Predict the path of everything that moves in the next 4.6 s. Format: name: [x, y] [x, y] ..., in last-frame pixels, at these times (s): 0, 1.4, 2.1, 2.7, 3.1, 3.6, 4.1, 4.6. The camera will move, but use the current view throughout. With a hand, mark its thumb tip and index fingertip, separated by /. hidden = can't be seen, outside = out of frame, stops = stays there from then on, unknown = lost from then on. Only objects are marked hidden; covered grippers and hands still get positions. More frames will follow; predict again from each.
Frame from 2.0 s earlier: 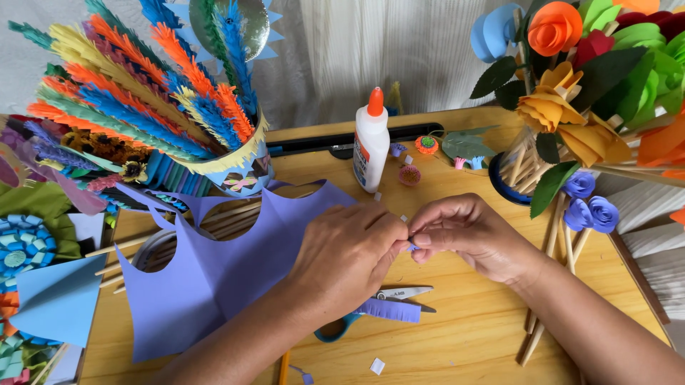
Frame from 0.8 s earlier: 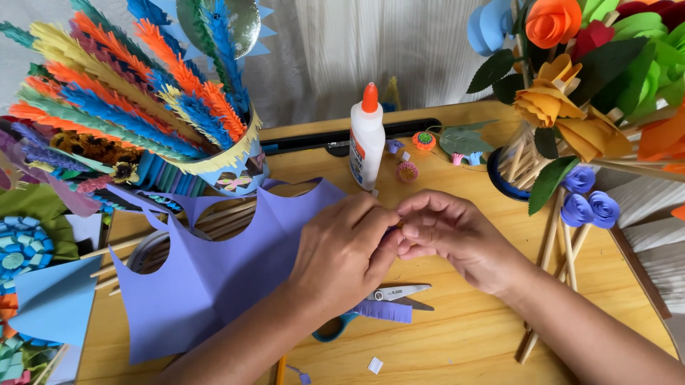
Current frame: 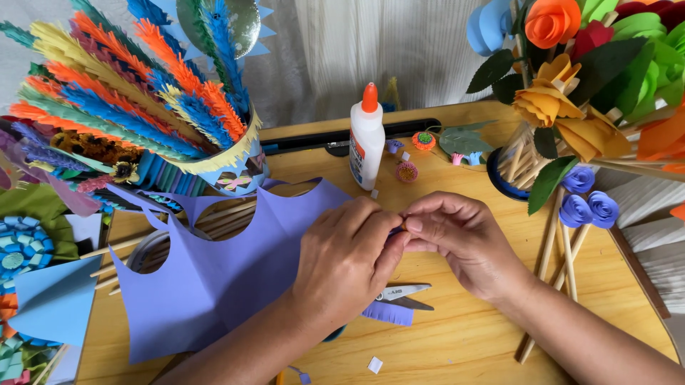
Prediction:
purple fringed paper strip with rolled orange center: [396, 230] [428, 277] [395, 236] [393, 229] [395, 230] [395, 230] [404, 228] [407, 240]
left hand: [405, 231]/[393, 229] [422, 265]/[418, 265] [396, 238]/[392, 231] [394, 232]/[386, 228] [395, 229]/[386, 231] [400, 232]/[386, 232] [393, 237]/[388, 237] [390, 237]/[386, 241]
right hand: [416, 226]/[411, 215] [434, 264]/[394, 217] [431, 199]/[406, 201] [430, 210]/[404, 206] [430, 207]/[398, 210] [413, 231]/[401, 218] [420, 219]/[409, 211] [421, 232]/[409, 224]

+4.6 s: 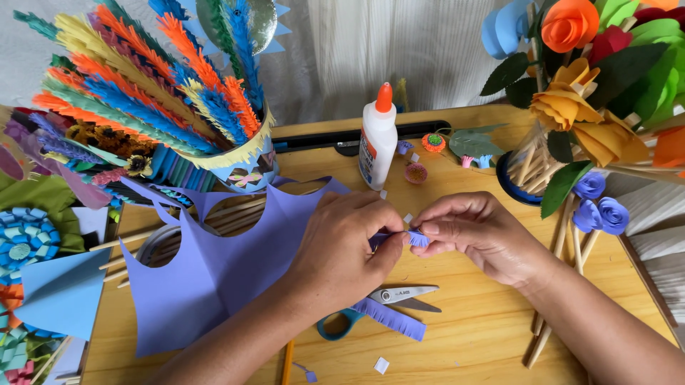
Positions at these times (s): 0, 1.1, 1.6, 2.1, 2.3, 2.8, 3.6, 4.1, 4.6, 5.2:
purple fringed paper strip with rolled orange center: [415, 238] [421, 285] [413, 269] [414, 264] [411, 255] [394, 230] [395, 225] [393, 229] [410, 238] [420, 260]
left hand: [399, 235]/[396, 239] [427, 293]/[442, 284] [418, 268]/[426, 267] [418, 263]/[426, 256] [421, 262]/[418, 255] [406, 232]/[402, 224] [409, 235]/[401, 221] [404, 238]/[402, 228] [397, 231]/[400, 226] [415, 251]/[416, 247]
right hand: [429, 232]/[417, 223] [438, 293]/[386, 234] [430, 270]/[396, 220] [428, 259]/[394, 210] [425, 252]/[398, 200] [418, 220]/[409, 209] [419, 216]/[418, 212] [418, 219]/[416, 216] [422, 229]/[417, 225] [432, 257]/[397, 212]

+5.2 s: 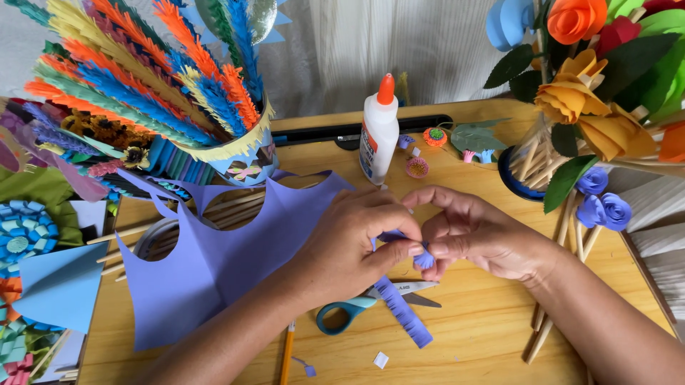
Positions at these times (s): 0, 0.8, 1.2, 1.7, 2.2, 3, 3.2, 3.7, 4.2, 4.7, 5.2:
purple fringed paper strip with rolled orange center: [422, 257] [418, 238] [407, 224] [398, 228] [389, 219] [412, 228] [413, 229] [413, 239] [419, 253] [431, 277] [412, 229]
left hand: [416, 247]/[417, 243] [416, 232]/[415, 229] [409, 226]/[401, 221] [416, 244]/[389, 237] [351, 223]/[351, 213] [402, 234]/[405, 224] [401, 231]/[402, 227] [396, 230]/[393, 234] [407, 241]/[403, 240] [431, 267]/[439, 266] [404, 228]/[398, 223]
right hand: [434, 253]/[398, 207] [432, 220]/[404, 189] [421, 220]/[413, 204] [428, 219]/[425, 206] [435, 206]/[433, 194] [416, 217]/[416, 212] [416, 220]/[414, 216] [421, 228]/[421, 228] [426, 245]/[421, 239] [439, 265]/[392, 212] [423, 217]/[411, 200]

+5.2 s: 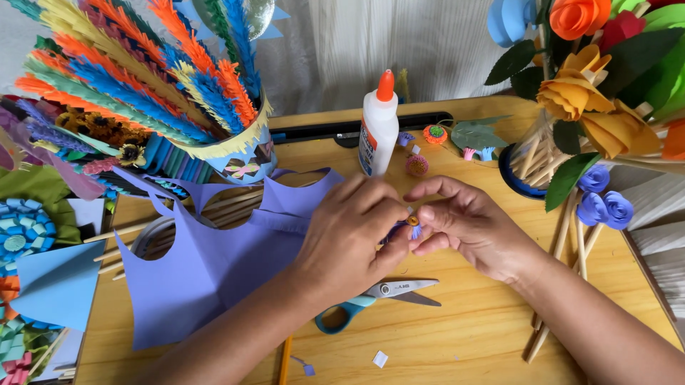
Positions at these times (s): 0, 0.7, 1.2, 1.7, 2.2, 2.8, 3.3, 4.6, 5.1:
purple fringed paper strip with rolled orange center: [412, 228] [399, 223] [407, 224] [410, 227] [413, 237] [431, 281] [428, 262] [406, 229] [412, 227]
left hand: [404, 227]/[398, 222] [411, 227]/[397, 223] [395, 226]/[395, 218] [393, 221]/[396, 219] [397, 225]/[396, 228] [425, 271]/[438, 264] [423, 259]/[422, 254] [404, 237]/[395, 229] [398, 233]/[396, 230]
right hand: [423, 215]/[411, 198] [423, 217]/[419, 206] [420, 212]/[417, 207] [419, 219]/[413, 213] [420, 233]/[408, 205] [440, 273]/[399, 230] [435, 245]/[395, 207] [414, 224]/[408, 214] [421, 219]/[416, 212]

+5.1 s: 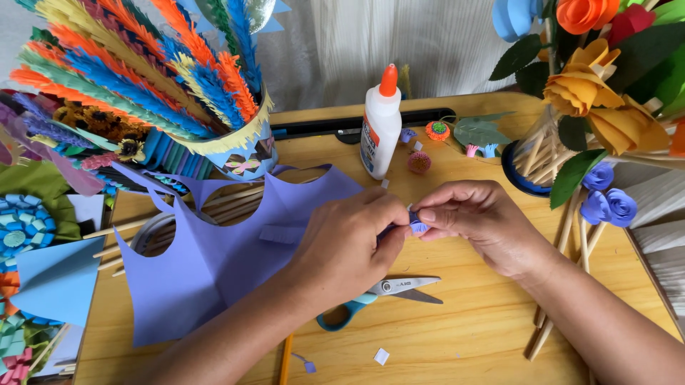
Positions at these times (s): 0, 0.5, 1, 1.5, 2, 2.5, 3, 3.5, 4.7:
purple fringed paper strip with rolled orange center: [416, 224] [417, 241] [426, 272] [421, 246] [410, 219] [416, 216] [416, 216] [422, 241] [414, 222]
left hand: [402, 229]/[401, 226] [402, 229]/[396, 234] [421, 264]/[440, 249] [420, 243]/[419, 231] [406, 222]/[402, 213] [404, 221]/[399, 225] [403, 223]/[397, 226] [411, 229]/[402, 233] [406, 219]/[407, 215]
right hand: [425, 216]/[420, 209] [424, 236]/[416, 227] [433, 263]/[405, 230] [430, 234]/[410, 204] [426, 217]/[417, 205] [429, 209]/[418, 198] [431, 212]/[421, 198] [430, 234]/[414, 208] [426, 223]/[415, 204]

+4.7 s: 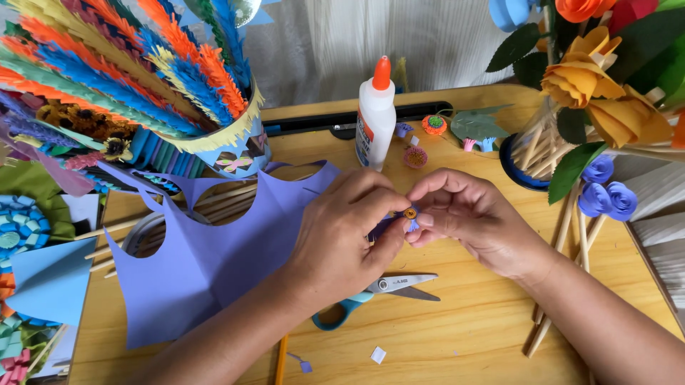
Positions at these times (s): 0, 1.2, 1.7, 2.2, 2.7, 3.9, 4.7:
purple fringed paper strip with rolled orange center: [410, 219] [412, 209] [411, 211] [413, 216] [417, 229] [434, 277] [404, 216]
left hand: [402, 216]/[403, 212] [403, 234]/[397, 235] [402, 225]/[400, 216] [393, 216]/[391, 220] [396, 219]/[396, 222] [426, 267]/[441, 258] [404, 216]/[404, 210]
right hand: [422, 219]/[411, 201] [427, 203]/[420, 190] [430, 200]/[424, 189] [427, 211]/[420, 198] [428, 222]/[418, 217] [438, 269]/[399, 233] [427, 204]/[409, 189]

